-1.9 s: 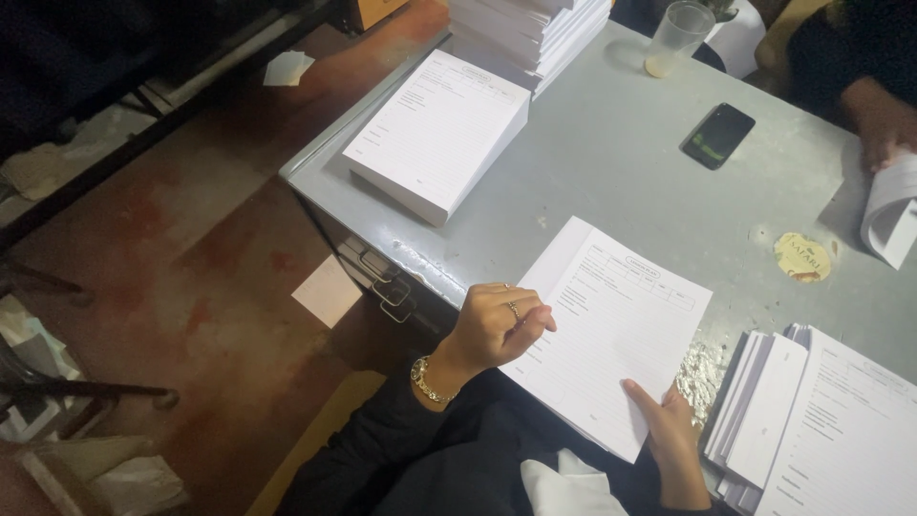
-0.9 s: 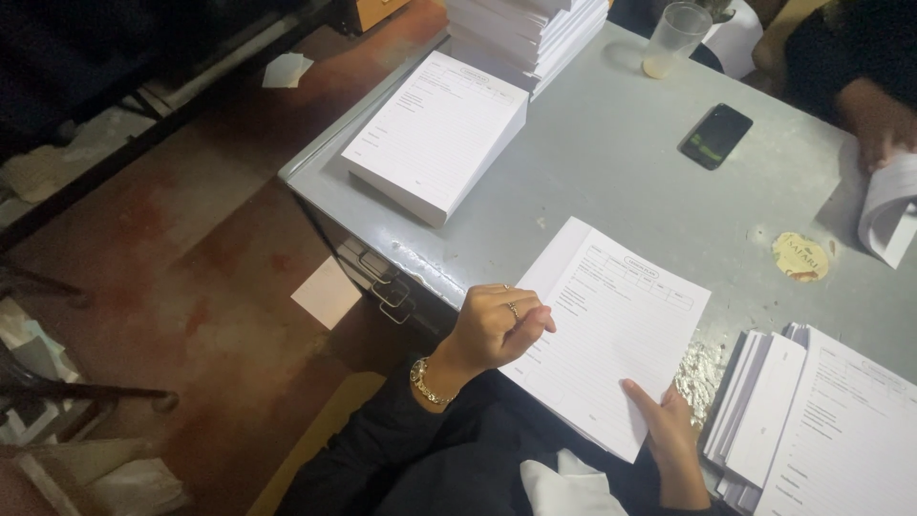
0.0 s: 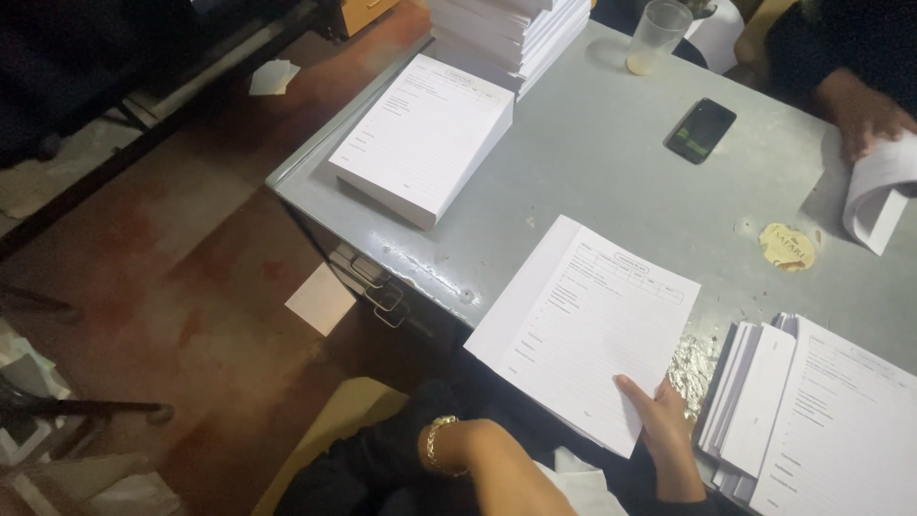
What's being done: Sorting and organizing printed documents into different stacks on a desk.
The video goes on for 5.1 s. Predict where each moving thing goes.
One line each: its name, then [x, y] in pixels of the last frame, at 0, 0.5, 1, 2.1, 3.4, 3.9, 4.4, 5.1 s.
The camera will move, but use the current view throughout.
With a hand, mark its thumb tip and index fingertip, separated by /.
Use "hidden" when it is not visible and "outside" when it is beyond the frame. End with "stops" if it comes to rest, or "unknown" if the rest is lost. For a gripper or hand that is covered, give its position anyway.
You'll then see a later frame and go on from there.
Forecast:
first bundle of printed forms: [590, 333] [590, 332] [587, 329] [586, 329] [587, 325] [596, 316] [585, 308] [579, 297]
left hand: outside/[633, 488] [528, 451]/[590, 430] [512, 432]/[562, 421] [554, 490]/[614, 480] [578, 311]/[591, 316] [588, 325]/[598, 327] [604, 333]/[610, 336] [611, 338]/[612, 334]
right hand: [617, 380]/[630, 373] [618, 378]/[632, 378] [618, 378]/[633, 371] [618, 378]/[631, 368] [616, 377]/[627, 360] [642, 355]/[627, 352] [654, 345]/[612, 328] [585, 356]/[629, 323]

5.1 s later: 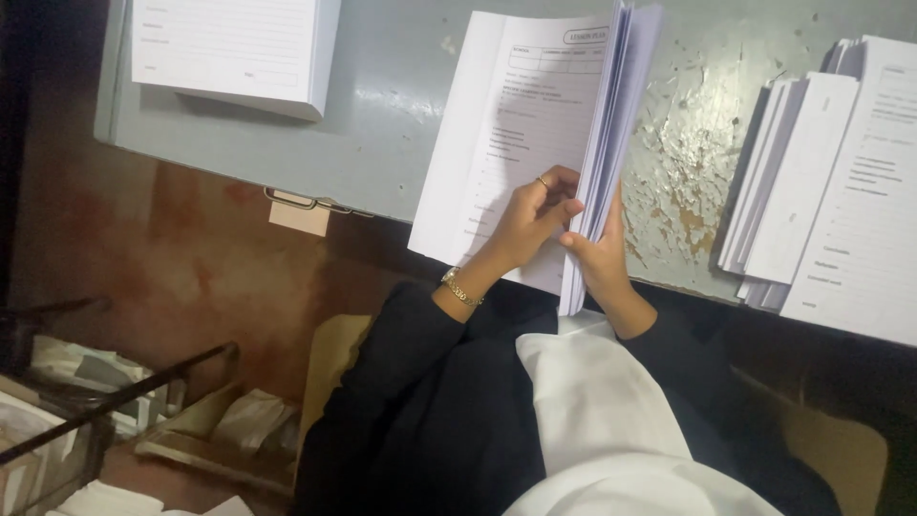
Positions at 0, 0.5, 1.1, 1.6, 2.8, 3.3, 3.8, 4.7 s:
first bundle of printed forms: [533, 151] [530, 147] [528, 148] [528, 144] [529, 149] [519, 170] [525, 159] [525, 149]
left hand: [583, 198]/[586, 187] [582, 190]/[593, 172] [582, 200]/[587, 158] [582, 195]/[588, 156] [582, 197]/[589, 156] [575, 206]/[577, 168] [579, 205]/[582, 165] [580, 198]/[581, 155]

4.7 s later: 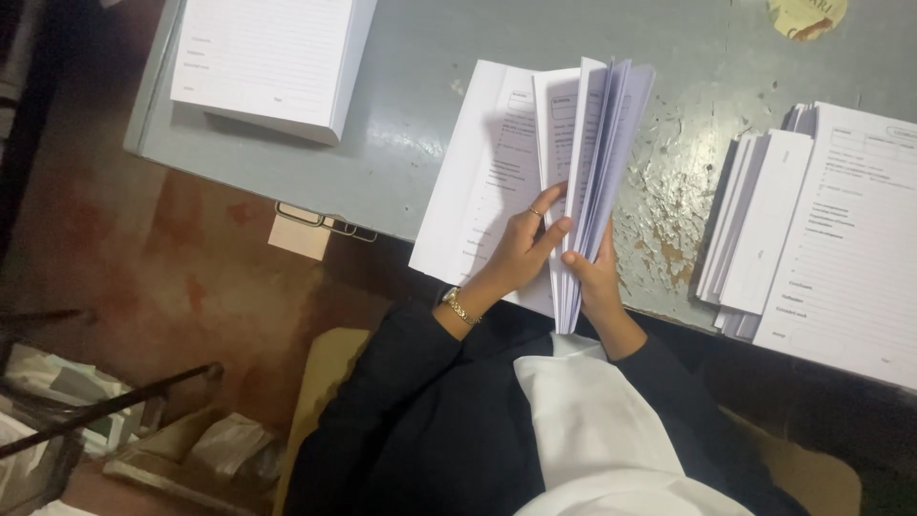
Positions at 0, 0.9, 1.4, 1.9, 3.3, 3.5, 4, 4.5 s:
left hand: [572, 219]/[573, 182] [570, 220]/[569, 180] [568, 220]/[569, 182] [566, 219]/[564, 177] [555, 211]/[546, 154] [556, 212]/[575, 182] [578, 223]/[579, 183] [569, 218]/[582, 188]

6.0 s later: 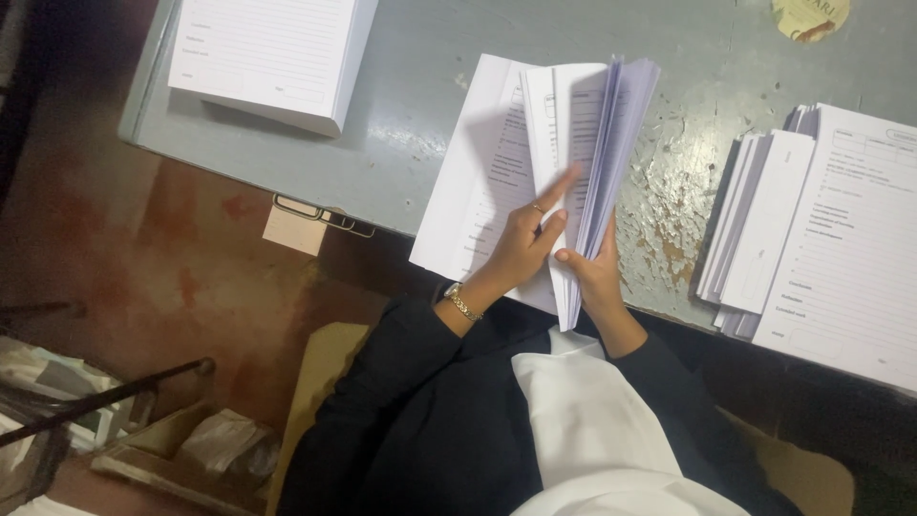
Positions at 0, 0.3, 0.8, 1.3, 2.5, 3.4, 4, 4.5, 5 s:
left hand: [567, 212]/[578, 174] [585, 224]/[586, 182] [569, 219]/[580, 192] [583, 220]/[584, 181] [584, 221]/[582, 178] [593, 228]/[588, 180] [572, 214]/[579, 165] [592, 227]/[589, 181] [564, 222]/[537, 150]
right hand: [553, 246]/[610, 188] [554, 247]/[610, 187] [551, 249]/[609, 186] [551, 249]/[610, 186] [553, 248]/[611, 184] [544, 257]/[607, 182] [543, 255]/[606, 182] [542, 258]/[608, 182] [607, 228]/[650, 187]

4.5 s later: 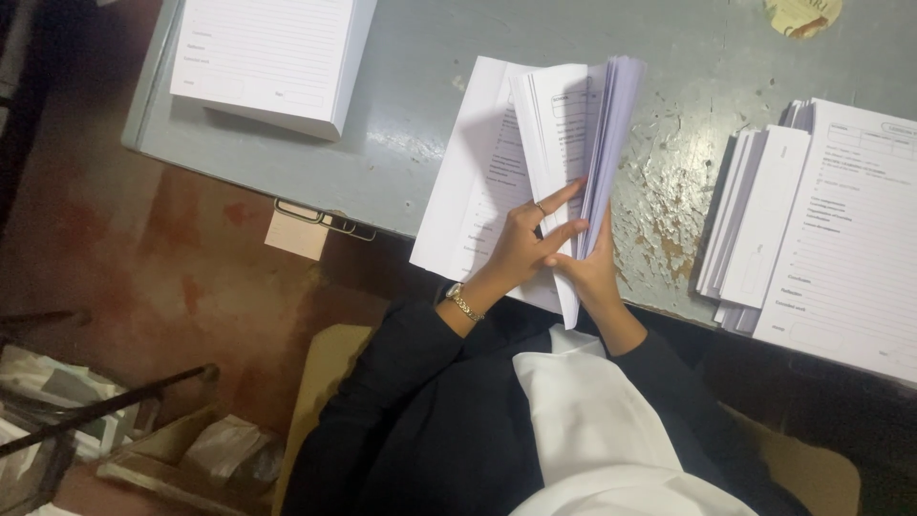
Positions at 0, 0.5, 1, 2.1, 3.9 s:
first bundle of printed forms: [530, 172] [519, 183] [557, 174] [578, 176] [856, 234]
left hand: [589, 226]/[585, 180] [561, 221]/[533, 150] [566, 219]/[557, 168] [468, 199]/[458, 169] [530, 196]/[544, 185]
right hand: [541, 257]/[604, 181] [604, 226]/[645, 185] [603, 245]/[620, 204] [664, 248]/[695, 227] outside

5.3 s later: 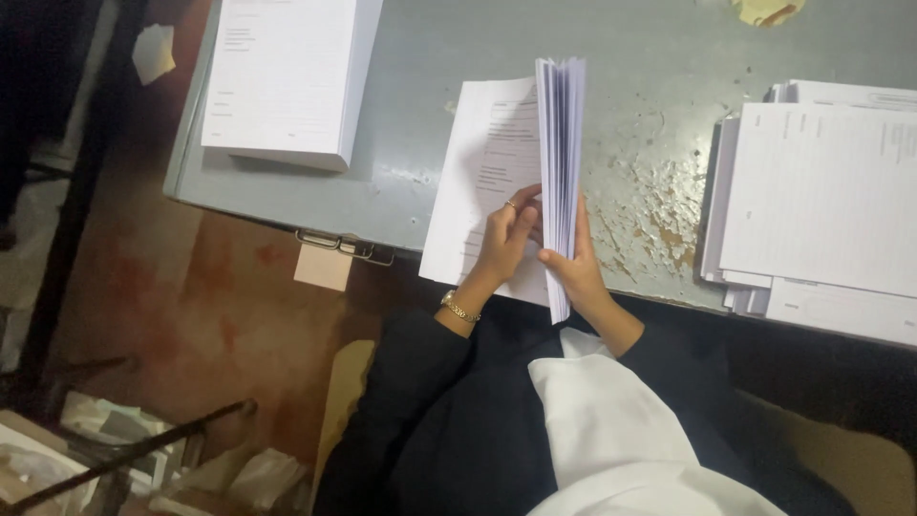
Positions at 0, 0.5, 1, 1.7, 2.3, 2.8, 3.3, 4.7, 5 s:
left hand: [533, 205]/[548, 187] [546, 206]/[552, 182] [524, 202]/[518, 155] [537, 209]/[545, 173] [542, 212]/[544, 174] [539, 208]/[542, 173] [542, 207]/[545, 171] [544, 207]/[542, 170] [535, 206]/[521, 164]

